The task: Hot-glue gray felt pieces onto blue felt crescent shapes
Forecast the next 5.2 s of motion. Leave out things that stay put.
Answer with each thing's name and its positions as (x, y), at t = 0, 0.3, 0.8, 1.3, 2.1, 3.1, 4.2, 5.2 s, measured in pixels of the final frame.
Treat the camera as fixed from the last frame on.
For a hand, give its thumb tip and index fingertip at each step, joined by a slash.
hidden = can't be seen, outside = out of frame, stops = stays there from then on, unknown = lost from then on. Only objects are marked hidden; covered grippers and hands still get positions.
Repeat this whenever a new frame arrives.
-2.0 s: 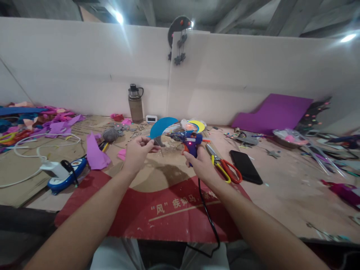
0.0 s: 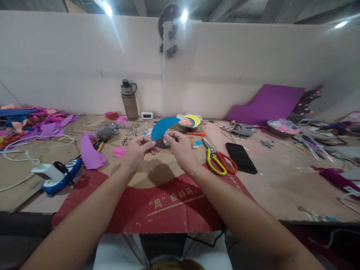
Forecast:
blue and gray felt crescent: (163, 126) (164, 126) (163, 128) (162, 131) (151, 143) (153, 143) (137, 136) (142, 137)
blue hot glue gun: (191, 148) (191, 148) (191, 148) (191, 148) (191, 148) hidden (184, 141) (172, 142)
left hand: (157, 142)/(152, 144) (160, 143)/(155, 145) (159, 142)/(157, 143) (156, 144)/(154, 143) (152, 135)/(161, 139) (161, 146)/(159, 149) (145, 135)/(143, 138) (147, 140)/(146, 141)
right hand: (165, 135)/(165, 140) (167, 134)/(167, 140) (165, 137)/(166, 142) (162, 140)/(164, 144) (164, 144)/(160, 146) (163, 142)/(165, 144) (184, 148)/(187, 148) (169, 152)/(168, 144)

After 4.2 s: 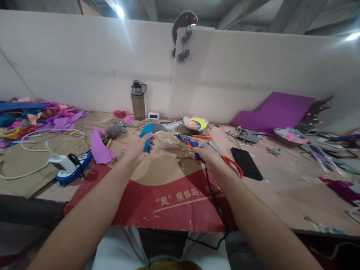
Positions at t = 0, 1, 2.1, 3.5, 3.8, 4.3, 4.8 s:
blue and gray felt crescent: (147, 134) (151, 136) (153, 137) stops
blue hot glue gun: (191, 143) (181, 141) (182, 141) (196, 135) (190, 143) (197, 150) (197, 150)
left hand: (154, 134)/(153, 136) (156, 139)/(155, 140) (157, 140)/(157, 142) (160, 141)/(159, 142) stops
right hand: (191, 149)/(194, 150) (178, 151)/(176, 144) (178, 150)/(177, 139) (189, 141)/(191, 139) (186, 148)/(190, 150) (166, 155)/(171, 144) (170, 145)/(167, 147)

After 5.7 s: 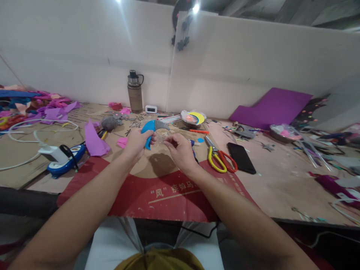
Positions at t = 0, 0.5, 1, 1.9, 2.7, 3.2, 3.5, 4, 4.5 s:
blue and gray felt crescent: (150, 128) (156, 133) (159, 135) (160, 135) (162, 134) (161, 134) (164, 133) (166, 129) (163, 125)
left hand: (154, 132)/(153, 134) (158, 139)/(159, 140) (162, 141)/(162, 143) (166, 140)/(160, 142) (169, 138)/(162, 142) (168, 138)/(163, 136) (166, 137)/(155, 125) (169, 136)/(171, 135) (164, 131)/(166, 136)
right hand: (165, 142)/(165, 143) (166, 125)/(166, 127) (171, 123)/(172, 127) (172, 123)/(173, 128) (173, 124)/(174, 128) (175, 126)/(175, 129) (180, 124)/(180, 126) (176, 130)/(173, 132) (169, 135)/(167, 137)

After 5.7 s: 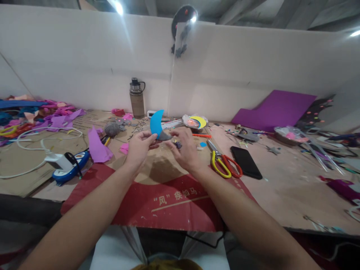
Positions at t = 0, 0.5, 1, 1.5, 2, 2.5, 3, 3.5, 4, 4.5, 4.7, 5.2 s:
blue and gray felt crescent: (156, 124) (151, 122) (147, 123) (149, 124) (150, 124) (150, 123) (153, 123) (155, 124) (154, 124) (152, 123) stops
blue hot glue gun: (179, 145) (188, 149) (194, 133) (180, 142) (179, 144) (180, 143) (183, 141) (185, 139) (186, 140) (181, 144) stops
left hand: (160, 134)/(155, 135) (155, 131)/(151, 133) (152, 131)/(149, 133) (153, 132)/(151, 134) (155, 132)/(152, 135) (155, 132)/(153, 135) (156, 133)/(155, 136) (158, 134)/(155, 137) (158, 134)/(156, 136) (156, 132)/(154, 135) stops
right hand: (167, 141)/(169, 135) (187, 157)/(192, 155) (190, 146)/(190, 137) (178, 153)/(175, 150) (176, 155)/(174, 151) (176, 154)/(175, 151) (178, 152)/(177, 145) (180, 149)/(179, 142) (180, 150)/(179, 143) (177, 155)/(176, 150) stops

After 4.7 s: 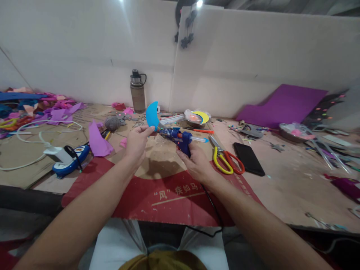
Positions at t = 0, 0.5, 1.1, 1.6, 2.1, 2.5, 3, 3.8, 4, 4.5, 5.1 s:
blue and gray felt crescent: (152, 116) (152, 116) (148, 117) (151, 120) (152, 122) (153, 122) (154, 122) (160, 121) stops
blue hot glue gun: (182, 139) (183, 137) (194, 134) (198, 145) stops
left hand: (156, 126)/(154, 129) (155, 126)/(154, 129) (153, 125)/(149, 128) (157, 128)/(153, 132) (157, 129)/(152, 132) (157, 129)/(152, 134) (159, 129)/(155, 133) (164, 130)/(161, 133) (165, 131)/(162, 133) (167, 132)/(163, 131) (166, 134)/(161, 132)
right hand: (178, 150)/(176, 145) (179, 149)/(177, 146) (190, 141)/(192, 144) (166, 145)/(157, 141) (162, 140)/(159, 138) (160, 142)/(151, 140) (163, 134)/(165, 136) (165, 128)/(168, 131) stops

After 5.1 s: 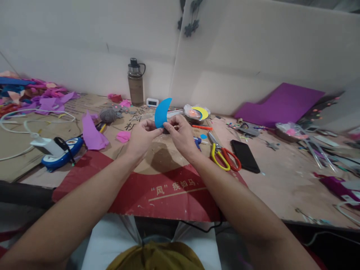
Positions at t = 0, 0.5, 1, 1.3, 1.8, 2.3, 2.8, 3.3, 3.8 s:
blue and gray felt crescent: (161, 113) (163, 113) (165, 114) (161, 114) (165, 117) (164, 115) (173, 117) (172, 121) (167, 124)
left hand: (165, 129)/(159, 127) (167, 130)/(162, 126) (168, 130)/(165, 133) (165, 129)/(162, 130) (166, 131)/(164, 132) (164, 129)/(162, 131) (167, 126)/(166, 132) (165, 129)/(161, 133) (164, 130)/(159, 137)
right hand: (164, 123)/(169, 128) (165, 122)/(172, 122) (166, 123)/(172, 126) (170, 121)/(171, 119) (166, 126)/(171, 121) (167, 125)/(167, 125) (169, 124)/(176, 128) (165, 124)/(167, 131) (160, 131)/(164, 139)

